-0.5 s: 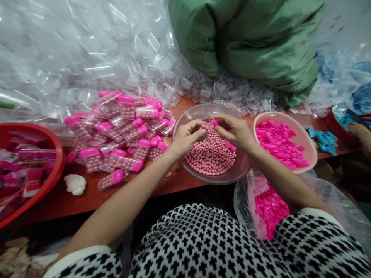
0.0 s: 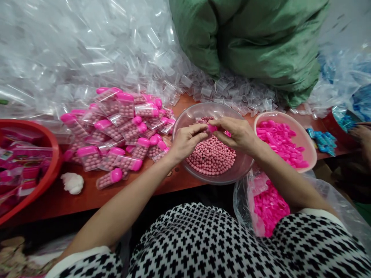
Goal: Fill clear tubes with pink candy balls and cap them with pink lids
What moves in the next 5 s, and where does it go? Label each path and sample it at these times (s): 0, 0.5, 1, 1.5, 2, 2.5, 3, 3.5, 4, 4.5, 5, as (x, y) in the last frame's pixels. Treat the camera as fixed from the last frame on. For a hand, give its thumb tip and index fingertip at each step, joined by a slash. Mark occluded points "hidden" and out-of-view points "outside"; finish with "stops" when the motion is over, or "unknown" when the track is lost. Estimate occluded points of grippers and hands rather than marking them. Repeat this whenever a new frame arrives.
clear tube of pink candy balls: (205, 130) (205, 138) (206, 132) (208, 139) (192, 121) (114, 102) (114, 108) stops
pink lid: (212, 128) (210, 136) (207, 122) (212, 131) (195, 110) (115, 91) (113, 94) stops
clear tube of pink candy balls: hidden hidden hidden hidden hidden hidden (202, 119) (210, 126) (207, 127) (208, 127) (204, 128)
pink lid: hidden hidden hidden hidden (231, 145) (231, 145) (231, 145) (231, 145) (230, 133) (222, 128) (209, 121)
left hand: (210, 135)/(213, 129) (208, 139)/(213, 136) (208, 130)/(209, 123) (208, 137)/(211, 130) (195, 119)/(194, 109) (119, 93)/(118, 88) (205, 127)/(206, 119) (213, 132)/(211, 125) (213, 128)/(208, 126) (215, 132)/(210, 129) (213, 136)/(212, 131)
right hand: (214, 133)/(206, 129) (213, 138)/(204, 134) (228, 131)/(219, 119) (212, 129)/(209, 133) (211, 109)/(204, 120) (203, 125)/(203, 121) (203, 126)/(207, 117) (215, 135)/(218, 128) (229, 143)/(232, 144) (221, 140)/(228, 139) (211, 137)/(214, 124)

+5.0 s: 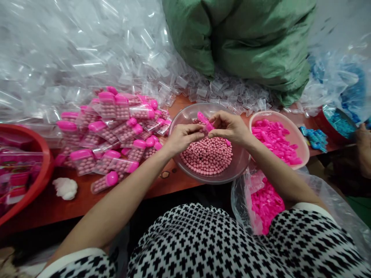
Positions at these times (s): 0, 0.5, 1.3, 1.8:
pink lid: (205, 121) (206, 125) (208, 128) (201, 119)
left hand: (210, 136)/(208, 131) (205, 135)/(210, 135) (210, 140)/(209, 139) (206, 130)/(200, 126)
right hand: (207, 137)/(210, 124) (202, 141)/(214, 132) (205, 147)/(197, 119) (196, 139)/(198, 110)

